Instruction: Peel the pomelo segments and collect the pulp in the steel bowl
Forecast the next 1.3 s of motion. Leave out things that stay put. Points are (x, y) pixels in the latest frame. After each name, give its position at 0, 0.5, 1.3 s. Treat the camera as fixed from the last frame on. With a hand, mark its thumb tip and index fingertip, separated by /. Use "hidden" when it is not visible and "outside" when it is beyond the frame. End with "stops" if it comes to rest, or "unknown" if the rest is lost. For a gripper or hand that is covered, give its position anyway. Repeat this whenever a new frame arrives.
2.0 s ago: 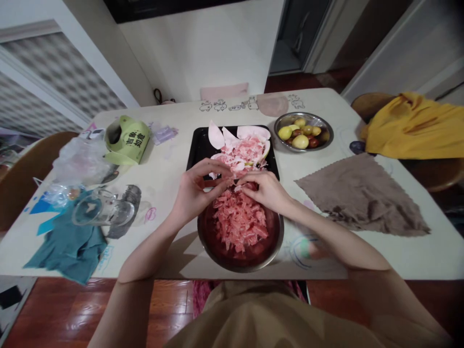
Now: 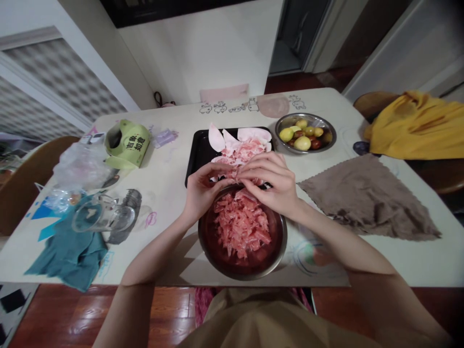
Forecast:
left hand: (235, 180)/(232, 171) (237, 183)/(233, 173) (241, 189)/(234, 181)
right hand: (243, 178)/(237, 179) (244, 182)/(238, 185) (243, 187)/(233, 186)

